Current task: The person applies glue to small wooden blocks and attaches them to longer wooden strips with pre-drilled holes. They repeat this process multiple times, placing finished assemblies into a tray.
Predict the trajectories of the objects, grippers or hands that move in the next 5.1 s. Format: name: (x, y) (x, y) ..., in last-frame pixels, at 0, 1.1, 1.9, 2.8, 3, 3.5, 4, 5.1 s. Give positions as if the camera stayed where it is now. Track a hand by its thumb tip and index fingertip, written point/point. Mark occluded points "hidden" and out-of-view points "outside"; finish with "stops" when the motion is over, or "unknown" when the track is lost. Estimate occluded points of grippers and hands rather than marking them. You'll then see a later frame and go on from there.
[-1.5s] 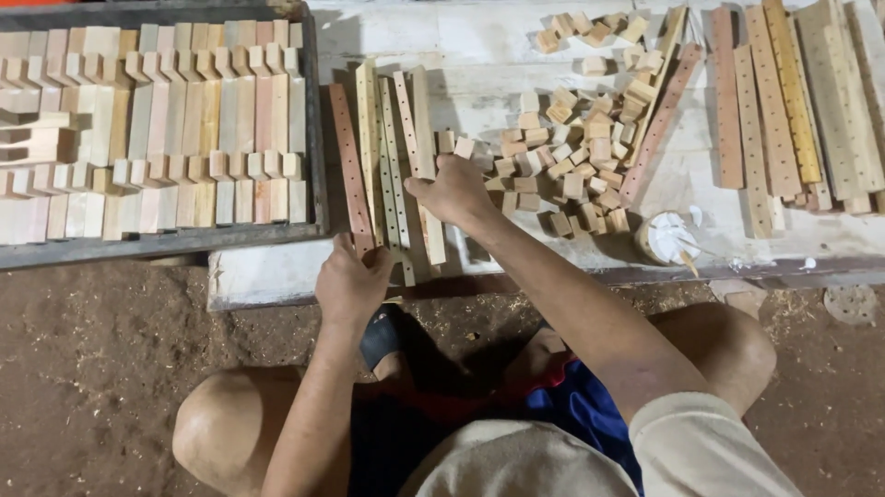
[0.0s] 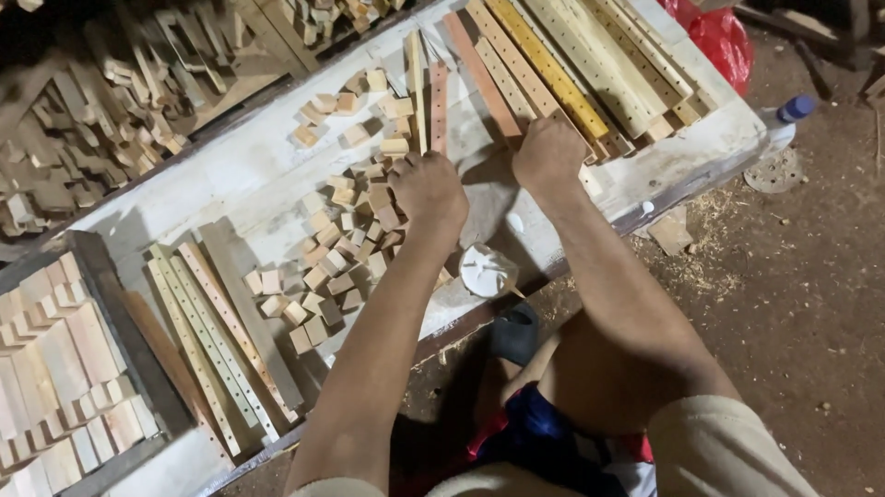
pink wooden strip with side holes: (483, 80) (450, 86) (182, 315) (180, 432) (238, 454) (350, 469) (328, 483) (311, 492)
salmon wooden strip with drilled holes: (438, 138) (437, 143) (181, 359) (135, 433) stops
small pinkish wooden block: hidden hidden hidden hidden (334, 372) (370, 355) (353, 422) (330, 458)
left hand: (437, 171)/(433, 178) (455, 141)/(441, 150) (212, 355)/(213, 381) (245, 402)/(242, 377) (234, 396)/(248, 384) (359, 419)/(355, 389) (361, 440)/(341, 393) (359, 454)/(346, 407)
right hand: (524, 151)/(539, 152) (456, 165)/(473, 165) (288, 361)/(298, 359) (303, 434)/(324, 412) (356, 462)/(365, 416) (375, 366)/(379, 332) (374, 423)/(372, 386) (361, 441)/(365, 439)

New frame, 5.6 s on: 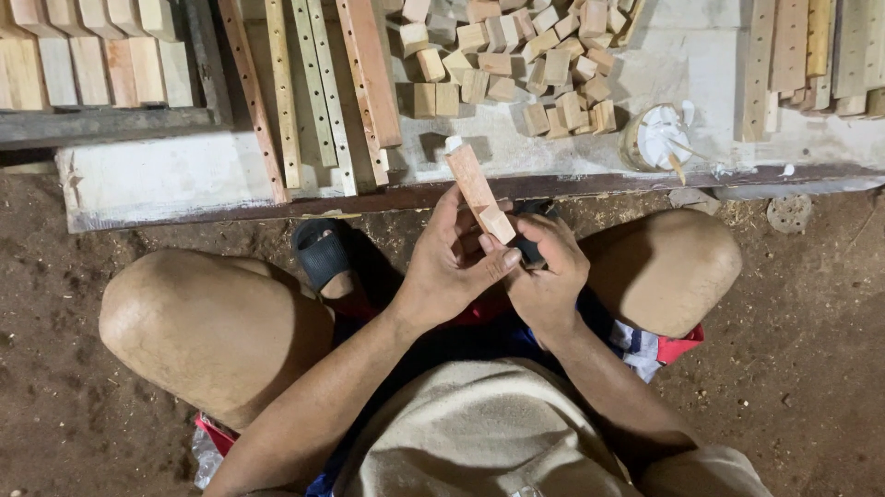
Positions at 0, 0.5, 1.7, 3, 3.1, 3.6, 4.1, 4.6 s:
pink wooden strip with side holes: (503, 243) (497, 245) (522, 121) (495, 107) (491, 110) (478, 117) (461, 118) (408, 112)
small pinkish wooden block: (496, 225) (485, 223) (512, 75) (492, 57) (487, 64) (423, 115) (444, 235) (482, 225)
left hand: (514, 252)/(479, 180) (502, 235)/(485, 193) (534, 106)/(521, 12) (403, 35)/(446, 26) (405, 34)/(447, 21) outside (466, 165)/(464, 140) (408, 69)/(407, 97)
right hand: (490, 236)/(509, 224) (490, 233)/(501, 245) (524, 98)/(543, 97) (478, 78)/(496, 71) (470, 82)/(493, 67) (513, 136)/(513, 89) (519, 107)/(524, 75) (468, 152)/(460, 152)

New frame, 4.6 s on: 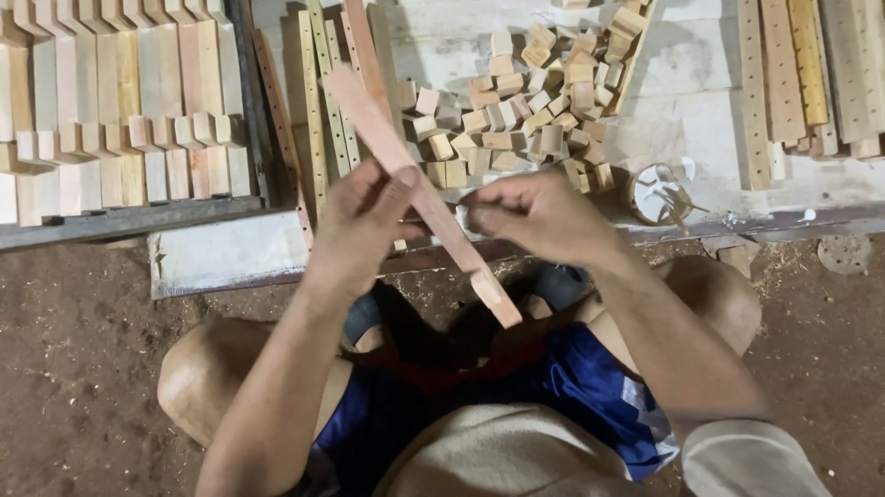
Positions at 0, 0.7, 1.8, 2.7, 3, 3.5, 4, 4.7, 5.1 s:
pink wooden strip with side holes: (422, 196) (488, 247) (540, 282) (532, 279) (533, 279) (536, 278) (529, 280) (529, 279) (521, 266)
small pinkish wooden block: (488, 289) (546, 320) hidden hidden hidden hidden hidden hidden hidden
small pale wooden block: (466, 217) (523, 190) (527, 260) (518, 261) (517, 261) (525, 257) (514, 259) (513, 259) (504, 244)
left hand: (419, 165)/(423, 183) (463, 215)/(465, 190) (547, 269)/(544, 239) (537, 273)/(532, 240) (535, 271)/(530, 241) (544, 289)/(526, 230) (526, 270)/(523, 235) (523, 264)/(520, 236) (519, 254)/(516, 222)
right hand: (477, 224)/(471, 223) (513, 218)/(539, 168) (545, 267)/(551, 258) (543, 274)/(547, 280) (544, 273)/(548, 283) (527, 270)/(537, 257) (531, 272)/(536, 278) (524, 272)/(539, 282) (518, 257)/(533, 267)

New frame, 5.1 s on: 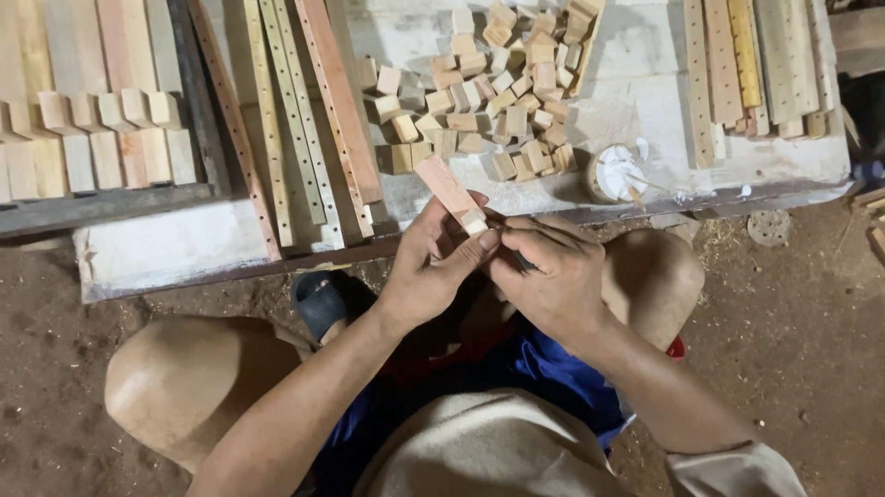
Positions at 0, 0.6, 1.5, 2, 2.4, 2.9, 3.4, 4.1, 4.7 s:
pink wooden strip with side holes: (491, 244) (419, 230) (370, 240) (369, 242) (266, 226) outside outside outside outside
small pinkish wooden block: hidden hidden (415, 344) (419, 337) (340, 313) (7, 201) outside outside outside
small pale wooden block: (474, 222) (373, 217) (296, 163) (296, 169) (97, 148) outside outside outside outside
left hand: (489, 233)/(484, 201) (431, 187)/(422, 150) (328, 131)/(360, 103) (329, 141)/(331, 120) (264, 165)/(277, 145) (82, 137)/(103, 132) outside outside outside
right hand: (487, 236)/(504, 245) (438, 199)/(445, 209) (396, 225)/(411, 251) (396, 234)/(405, 257) (347, 216)/(356, 215) (168, 200)/(174, 157) outside outside outside

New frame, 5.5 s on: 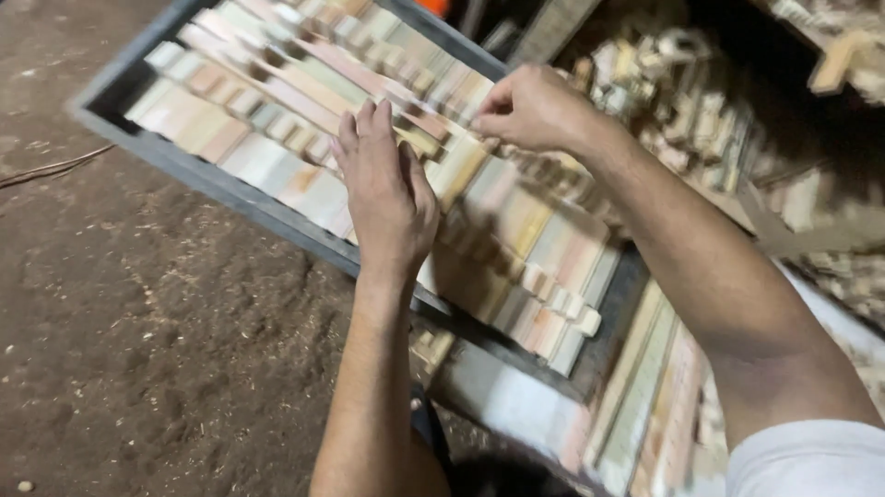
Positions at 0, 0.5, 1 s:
left hand: (403, 157)/(386, 104) (787, 419)/(807, 374) outside
right hand: (473, 125)/(477, 129) (818, 418)/(797, 402) outside

